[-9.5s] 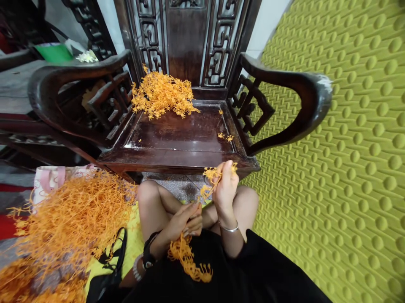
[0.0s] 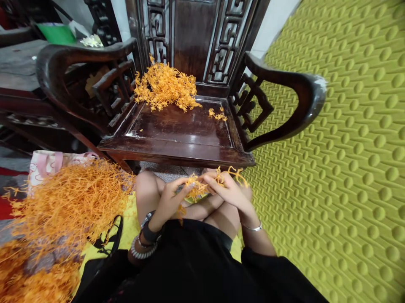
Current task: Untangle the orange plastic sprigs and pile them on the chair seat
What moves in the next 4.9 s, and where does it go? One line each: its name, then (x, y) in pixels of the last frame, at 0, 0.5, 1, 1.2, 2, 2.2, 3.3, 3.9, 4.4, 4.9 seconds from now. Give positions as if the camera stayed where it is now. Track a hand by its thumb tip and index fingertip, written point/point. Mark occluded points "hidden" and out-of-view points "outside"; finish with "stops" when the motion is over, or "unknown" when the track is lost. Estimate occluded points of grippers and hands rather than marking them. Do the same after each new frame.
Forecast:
orange plastic sprig: (199, 185) (181, 196) (198, 181) (197, 191) (200, 215) (204, 217) (216, 231) (198, 207) (210, 212) (177, 206)
right hand: (204, 176)/(198, 182) (199, 182)/(198, 184) (197, 181)/(200, 182) (206, 174)/(200, 172) (212, 156)/(209, 171) (262, 150)/(235, 171) unknown

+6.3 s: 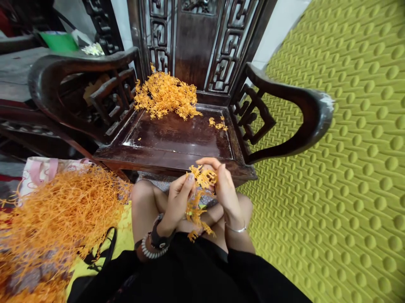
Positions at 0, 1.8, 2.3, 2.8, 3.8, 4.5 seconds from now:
orange plastic sprig: (199, 202) (151, 207) (131, 213) (101, 223) (142, 182) (136, 213)
heap of orange plastic flower sprigs: (166, 95) (166, 95) (166, 95) (166, 95) (152, 89) (148, 91)
small tuft of orange plastic florets: (209, 177) (223, 160) (221, 127) (221, 140) stops
left hand: (191, 174)/(190, 194) (143, 177)/(150, 190) outside outside/(41, 203) (100, 168)/(104, 172) (73, 185)/(76, 166)
right hand: (223, 161)/(201, 164) (232, 147)/(228, 162) (217, 130)/(224, 126) (227, 127)/(229, 126) (142, 111)/(149, 105) (154, 115)/(153, 125)

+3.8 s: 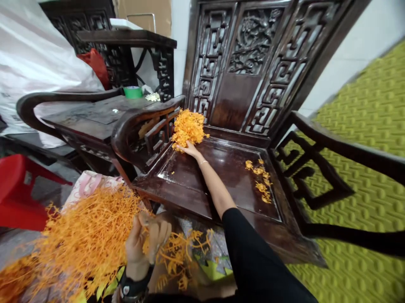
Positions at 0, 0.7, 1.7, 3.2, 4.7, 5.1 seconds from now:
orange plastic sprig: (177, 251) (160, 288) (199, 283) (196, 274) (282, 287) outside
left hand: (139, 219)/(143, 229) (109, 229)/(118, 210) (190, 246)/(194, 245) (179, 246)/(185, 267) (227, 196)/(230, 193) (287, 262)/(305, 245)
right hand: (176, 146)/(183, 141) (191, 158)/(187, 165) (233, 254)/(224, 271) (208, 285)/(204, 248) outside outside

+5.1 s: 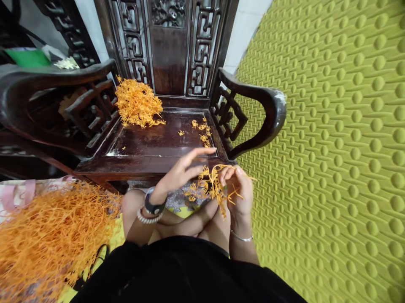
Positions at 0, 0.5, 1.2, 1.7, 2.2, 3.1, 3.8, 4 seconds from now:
orange plastic sprig: (214, 183) (212, 196) (232, 219) (227, 217) (281, 223) (219, 183) (191, 190) (190, 190)
left hand: (205, 164)/(215, 151) (206, 176)/(209, 178) (211, 225)/(205, 227) (205, 223)/(197, 233) (187, 191)/(186, 199) (218, 176)/(220, 175) unknown
right hand: (236, 168)/(227, 180) (239, 162)/(235, 185) (292, 176)/(270, 209) (277, 166)/(267, 197) (352, 157)/(323, 183) (270, 154)/(233, 155) (212, 185)/(193, 168) (245, 223)/(206, 163)

